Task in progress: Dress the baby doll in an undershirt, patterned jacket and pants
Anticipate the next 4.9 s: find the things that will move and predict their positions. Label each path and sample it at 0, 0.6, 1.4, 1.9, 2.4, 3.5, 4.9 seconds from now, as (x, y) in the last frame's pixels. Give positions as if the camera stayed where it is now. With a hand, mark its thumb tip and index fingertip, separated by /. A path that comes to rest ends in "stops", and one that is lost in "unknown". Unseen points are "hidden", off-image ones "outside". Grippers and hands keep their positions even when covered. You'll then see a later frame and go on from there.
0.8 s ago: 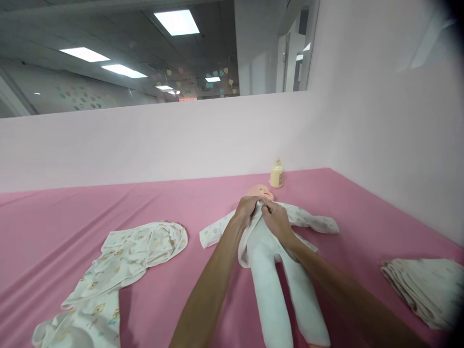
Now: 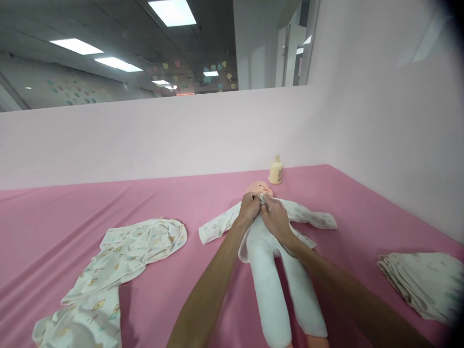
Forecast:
white patterned baby jacket: (262, 218) (263, 217) (269, 216) (271, 217) (271, 217) (265, 215) (265, 216)
left hand: (261, 198)/(262, 202) (261, 202)/(257, 203) (263, 205)/(259, 213) (263, 205)/(263, 215) (265, 208)/(268, 216) (263, 207)/(263, 216) (262, 204)/(260, 213)
right hand: (266, 206)/(260, 200) (268, 206)/(265, 200) (278, 205)/(278, 208) (285, 212)/(291, 211) (277, 204)/(281, 209) (268, 204)/(265, 213) (269, 211)/(263, 199)

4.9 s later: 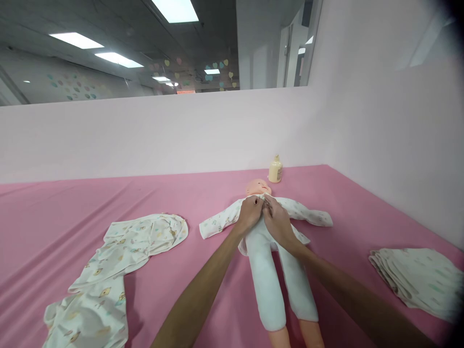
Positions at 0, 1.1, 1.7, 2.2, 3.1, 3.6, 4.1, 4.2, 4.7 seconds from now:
left hand: (261, 201)/(259, 209) (255, 216)/(244, 217) (259, 222)/(258, 231) (270, 222)/(270, 232) (267, 220)/(267, 232) (267, 221)/(269, 233) (266, 217)/(262, 227) stops
right hand: (267, 207)/(262, 196) (275, 218)/(270, 212) (285, 229)/(283, 233) (284, 228)/(290, 234) (278, 227)/(269, 214) (277, 232)/(267, 217) (277, 238)/(263, 219) (278, 238)/(263, 219) (278, 235)/(269, 214)

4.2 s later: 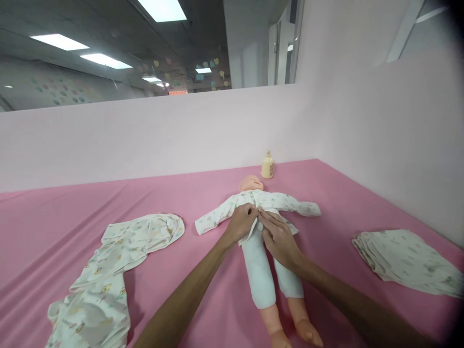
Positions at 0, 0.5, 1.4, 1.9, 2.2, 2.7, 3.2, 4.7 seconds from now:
white patterned baby jacket: (258, 203) (259, 204) (260, 205) (259, 212) (262, 213) (262, 214) (264, 219) (264, 219)
white patterned baby pants: (405, 259) (405, 259) (405, 259) (405, 259) (405, 259) (405, 259) (405, 259) (275, 192)
left hand: (256, 209)/(254, 218) (256, 208)/(253, 218) (256, 208)/(254, 218) (238, 247)/(243, 235) (232, 241)/(239, 234) (243, 247)/(246, 252) (236, 271)/(236, 276) (230, 163)/(239, 163)
right hand: (267, 228)/(253, 212) (268, 225)/(259, 206) (263, 229)/(257, 210) (295, 237)/(284, 223) (294, 231)/(300, 240) (285, 241)/(282, 245) (350, 260)/(354, 246) (325, 185)/(329, 189)

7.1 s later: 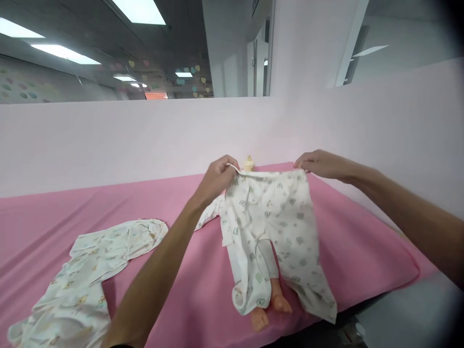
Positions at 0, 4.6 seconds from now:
left hand: (237, 171)/(239, 171) (249, 195)/(256, 195)
right hand: (296, 167)/(296, 175) (275, 207)/(264, 205)

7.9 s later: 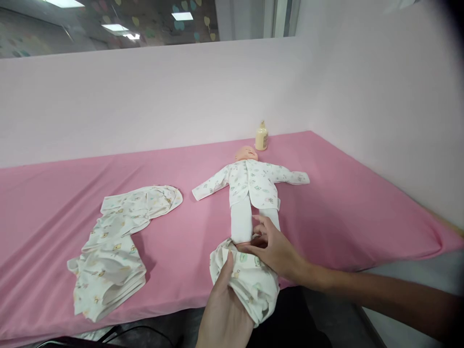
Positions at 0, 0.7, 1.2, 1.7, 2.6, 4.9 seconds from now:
white patterned baby pants: (247, 278) (237, 267) (234, 265) (233, 264) (242, 255) (228, 253)
baby doll: (253, 199) (254, 198) (253, 200) (254, 200) (252, 198) (241, 197)
right hand: (241, 247)/(251, 216) (238, 293)/(237, 255) (240, 296)/(244, 273) (256, 289)/(252, 282) (257, 272)/(250, 235) (237, 254)/(236, 251)

